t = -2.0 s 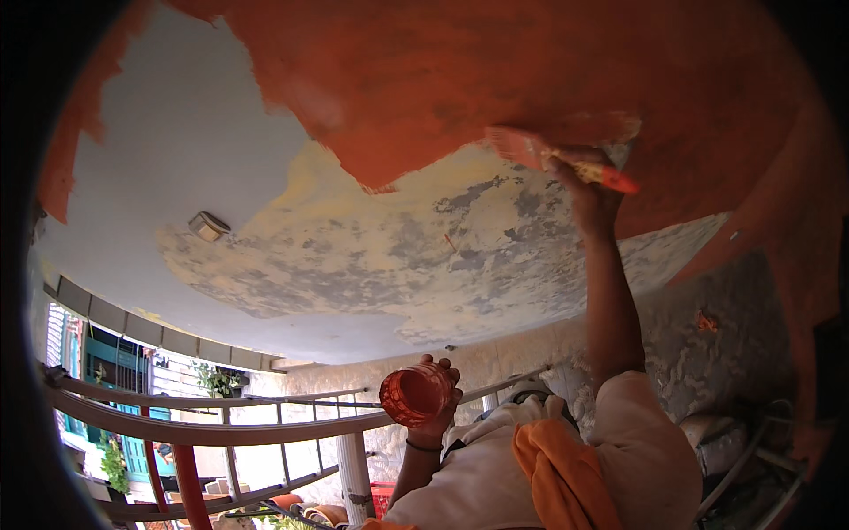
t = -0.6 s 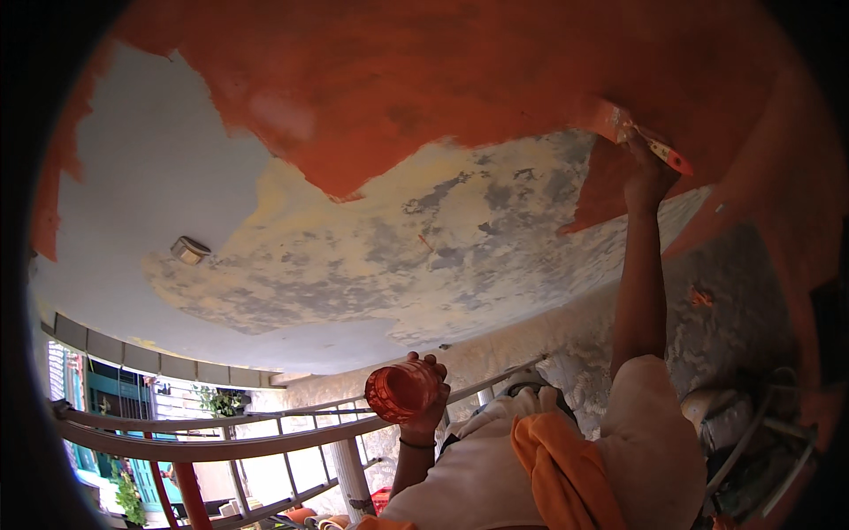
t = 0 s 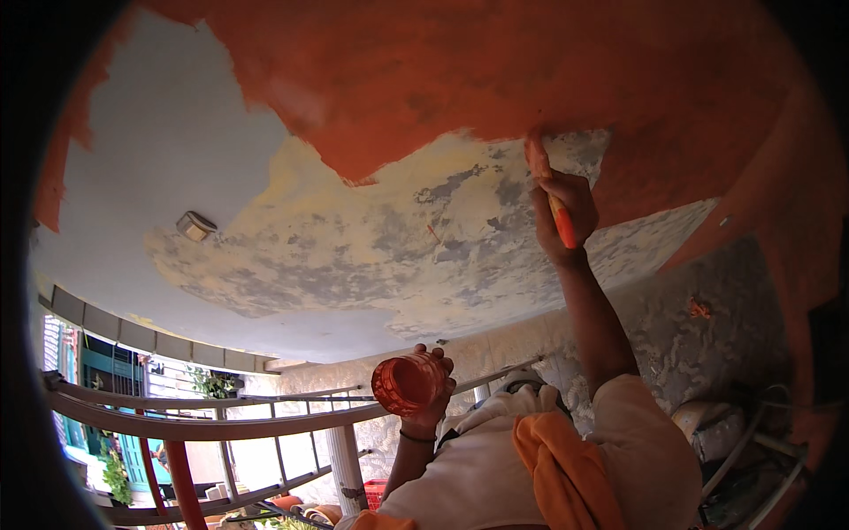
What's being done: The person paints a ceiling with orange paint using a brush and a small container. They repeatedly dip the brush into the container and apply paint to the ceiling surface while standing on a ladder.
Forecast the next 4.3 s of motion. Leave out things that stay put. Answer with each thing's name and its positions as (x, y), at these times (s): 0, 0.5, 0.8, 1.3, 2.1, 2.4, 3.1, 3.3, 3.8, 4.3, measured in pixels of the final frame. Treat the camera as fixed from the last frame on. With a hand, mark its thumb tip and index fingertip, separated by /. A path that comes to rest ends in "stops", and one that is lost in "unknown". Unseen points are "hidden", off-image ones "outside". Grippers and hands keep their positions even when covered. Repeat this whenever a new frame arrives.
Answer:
paintbrush with orange-tipped handle: (548, 188) (472, 192) (516, 162) (385, 241) (542, 169) (606, 159) (660, 176) (541, 194) (685, 213) (668, 313)
small orange paint container: (409, 383) (405, 383) (405, 385) (399, 388) (400, 390) (402, 388) (410, 389) (418, 378) (421, 390) (450, 406)
left hand: (397, 368)/(419, 346) (393, 369)/(413, 346) (388, 369)/(408, 346) (381, 371)/(398, 347) (386, 373)/(402, 350) (389, 372)/(404, 349) (398, 371)/(419, 349) (405, 359)/(430, 339) (397, 370)/(424, 346) (422, 388)/(450, 365)
right hand: (542, 185)/(549, 180) (465, 200)/(463, 190) (506, 172)/(508, 164) (384, 246)/(378, 244) (531, 171)/(541, 168) (591, 160)/(601, 157) (634, 167)/(645, 165) (539, 198)/(542, 191) (689, 209)/(683, 205) (687, 309)/(676, 307)

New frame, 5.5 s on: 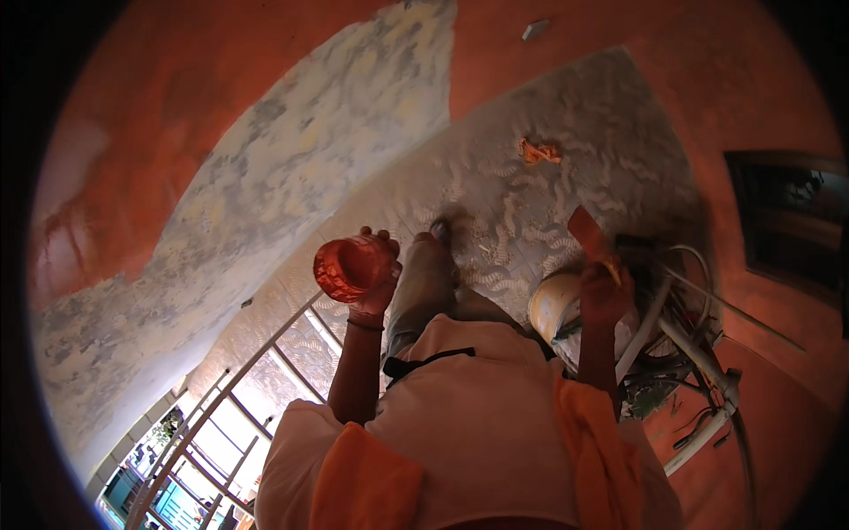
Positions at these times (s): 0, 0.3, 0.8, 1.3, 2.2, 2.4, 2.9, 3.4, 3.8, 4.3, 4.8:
paintbrush with orange-tipped handle: (601, 252) (633, 194) (633, 109) (532, 97) (380, 175) (336, 193) (280, 223) (239, 263) (226, 280) (223, 282) (219, 287)
small orange paint container: (352, 268) (393, 224) (410, 195) (498, 241) (413, 350) (390, 367) (313, 382) (259, 402) (254, 410) (240, 408) (252, 416)
left hand: (334, 253)/(359, 228) (366, 197)/(401, 177) (379, 182)/(404, 152) (471, 247)/(472, 212) (391, 363)/(376, 334) (371, 381)/(354, 354) (302, 391)/(283, 367) (248, 407)/(237, 384) (244, 413)/(232, 391) (230, 409)/(221, 387) (241, 416)/(231, 394)
right hand: (621, 269)/(612, 259) (657, 207)/(647, 195) (656, 118)/(645, 110) (544, 73)/(536, 78) (381, 142)/(377, 149) (328, 163)/(327, 171) (268, 201)/(271, 205) (229, 246)/(231, 246) (215, 264)/(217, 265) (214, 268)/(216, 267) (209, 273)/(212, 273)

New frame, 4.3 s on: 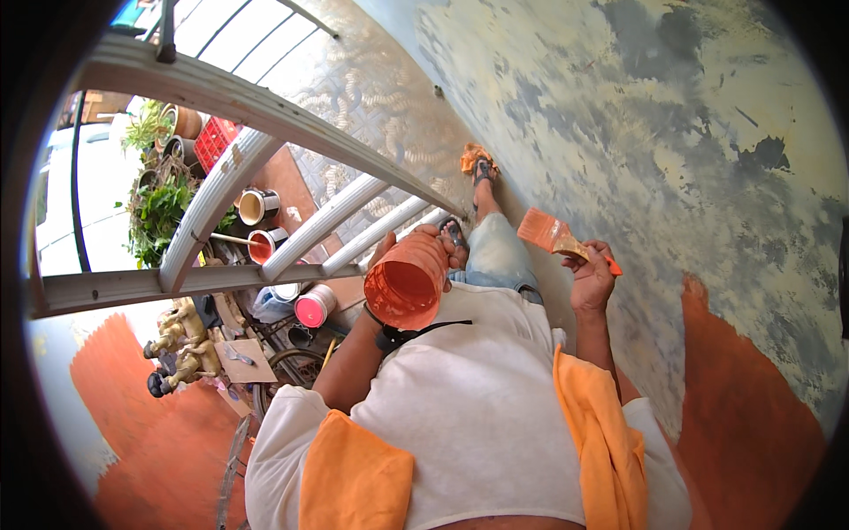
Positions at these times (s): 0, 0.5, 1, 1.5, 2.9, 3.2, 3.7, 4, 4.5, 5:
paintbrush with orange-tipped handle: (566, 241) (567, 242) (563, 254) (573, 274) (615, 416) (610, 400) (598, 380) (574, 349) (537, 330) (559, 364)
small orange paint container: (406, 281) (392, 293) (398, 289) (405, 302) (541, 305) (532, 260) (526, 238) (517, 244) (499, 252) (484, 243)
left hand: (383, 232)/(432, 228) (369, 247)/(416, 241) (378, 242)/(423, 242) (387, 257)/(432, 256) (536, 274)/(565, 283) (527, 223)/(555, 241) (509, 173)/(551, 205) (497, 171)/(538, 198) (477, 178)/(509, 198) (461, 175)/(504, 199)
right hand: (593, 248)/(588, 243) (593, 249)/(588, 242) (588, 262)/(583, 256) (598, 285)/(593, 277) (621, 434)/(631, 424) (613, 413)/(623, 406) (593, 395)/(617, 403) (567, 342)/(592, 351) (522, 312)/(542, 318) (570, 378)/(594, 385)

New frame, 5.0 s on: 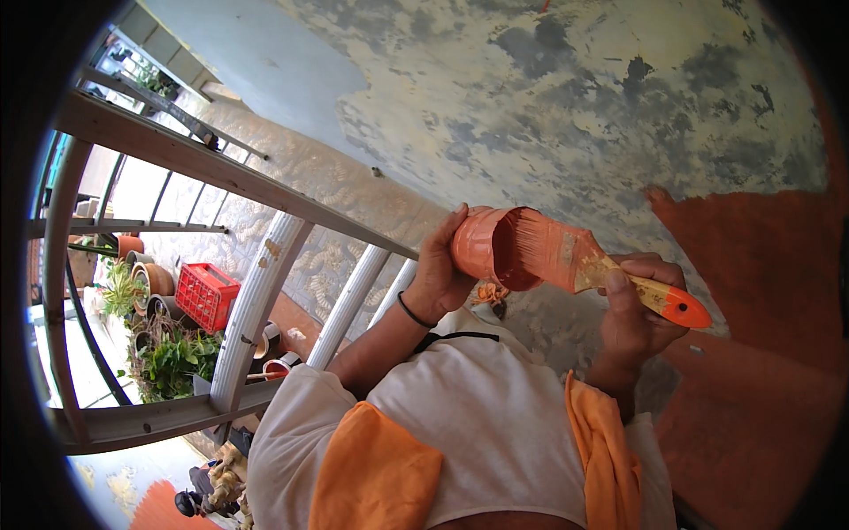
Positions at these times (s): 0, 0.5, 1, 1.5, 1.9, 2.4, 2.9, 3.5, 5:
paintbrush with orange-tipped handle: (600, 270) (558, 280) (605, 274) (583, 282) (560, 279) (572, 273) (580, 263) (660, 122) (522, 70)
small orange paint container: (497, 246) (512, 259) (504, 250) (505, 251) (501, 249) (489, 233) (499, 238) (482, 192) (422, 239)
left hand: (458, 205)/(495, 209) (470, 209)/(505, 216) (466, 205)/(500, 213) (466, 207)/(500, 213) (462, 209)/(490, 213) (451, 201)/(485, 205) (460, 208)/(498, 205) (436, 159)/(477, 157) (380, 214)/(416, 210)
right hand: (612, 273)/(629, 267) (540, 274)/(552, 266) (616, 278)/(631, 271) (576, 287)/(592, 278) (546, 284)/(557, 275) (569, 313)/(586, 285) (609, 271)/(605, 258) (688, 154)/(686, 141) (510, 76)/(510, 60)

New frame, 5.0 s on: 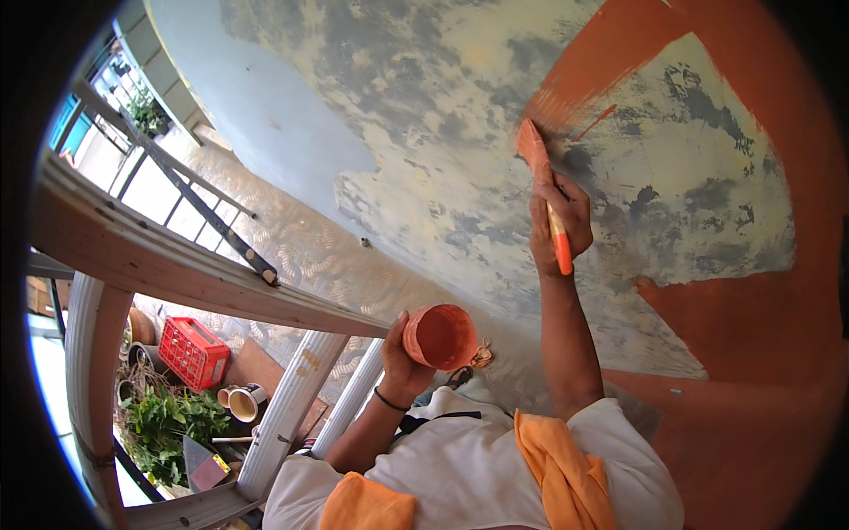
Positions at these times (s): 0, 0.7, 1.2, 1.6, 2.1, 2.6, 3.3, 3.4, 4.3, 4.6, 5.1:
paintbrush with orange-tipped handle: (545, 192) (530, 202) (655, 329) (563, 261) (608, 297) (515, 232) (517, 226) (487, 210) (607, 287) (610, 295) (608, 193)
small orange paint container: (440, 337) (409, 344) (403, 329) (418, 333) (406, 357) (396, 389) (369, 349) (358, 346) (374, 339) (372, 344) (370, 334)
left hand: (400, 313)/(434, 309) (384, 320)/(421, 311) (387, 307)/(425, 300) (416, 312)/(447, 305) (403, 334)/(435, 322) (393, 368)/(421, 349) (364, 322)/(394, 307) (353, 320)/(382, 302) (372, 310)/(401, 296) stops
right hand: (532, 194)/(538, 183) (519, 203)/(529, 194) (651, 319)/(660, 317) (545, 264)/(560, 256) (601, 287)/(612, 281) (498, 237)/(514, 225) (501, 220)/(517, 207) (471, 208)/(481, 196) (599, 278)/(605, 274) (604, 279)/(614, 275) (582, 189)/(599, 182)

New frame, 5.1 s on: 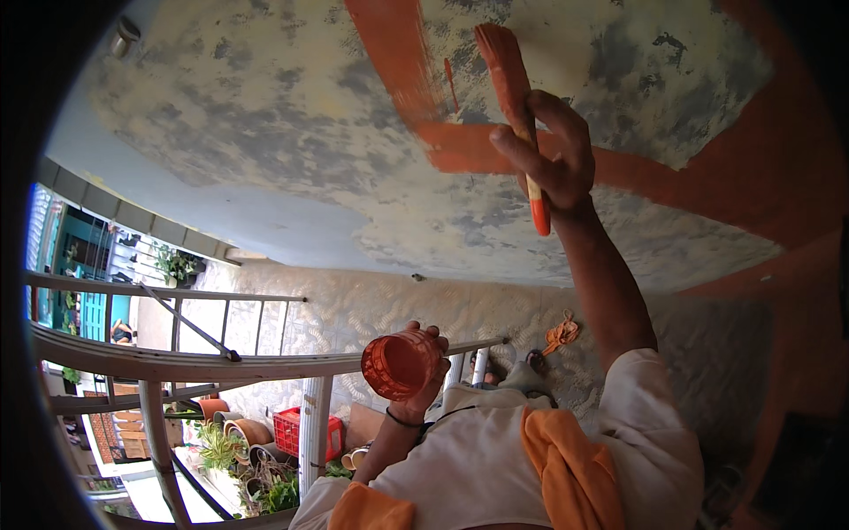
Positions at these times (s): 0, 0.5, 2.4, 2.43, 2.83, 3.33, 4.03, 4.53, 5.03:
paintbrush with orange-tipped handle: (523, 130) (570, 188) (443, 182) (447, 191) (417, 123) (421, 149) (410, 74) (449, 46) (541, 33)
small orange paint container: (401, 364) (398, 364) (414, 357) (416, 355) (415, 351) (413, 349) (413, 351) (399, 355) (393, 360)
left hand: (391, 345)/(410, 323) (384, 343)/(404, 318) (377, 336)/(400, 322) (378, 336)/(402, 321) (374, 334)/(398, 317) (374, 334)/(398, 318) (376, 336)/(399, 318) (369, 339)/(394, 323) (367, 344)/(393, 328)
right hand: (499, 143)/(499, 128) (554, 188)/(557, 178) (445, 177)/(437, 176) (448, 189)/(441, 189) (418, 128)/(408, 129) (420, 146)/(413, 151) (420, 48)/(392, 55) (459, 53)/(437, 43) (520, 30)/(514, 27)

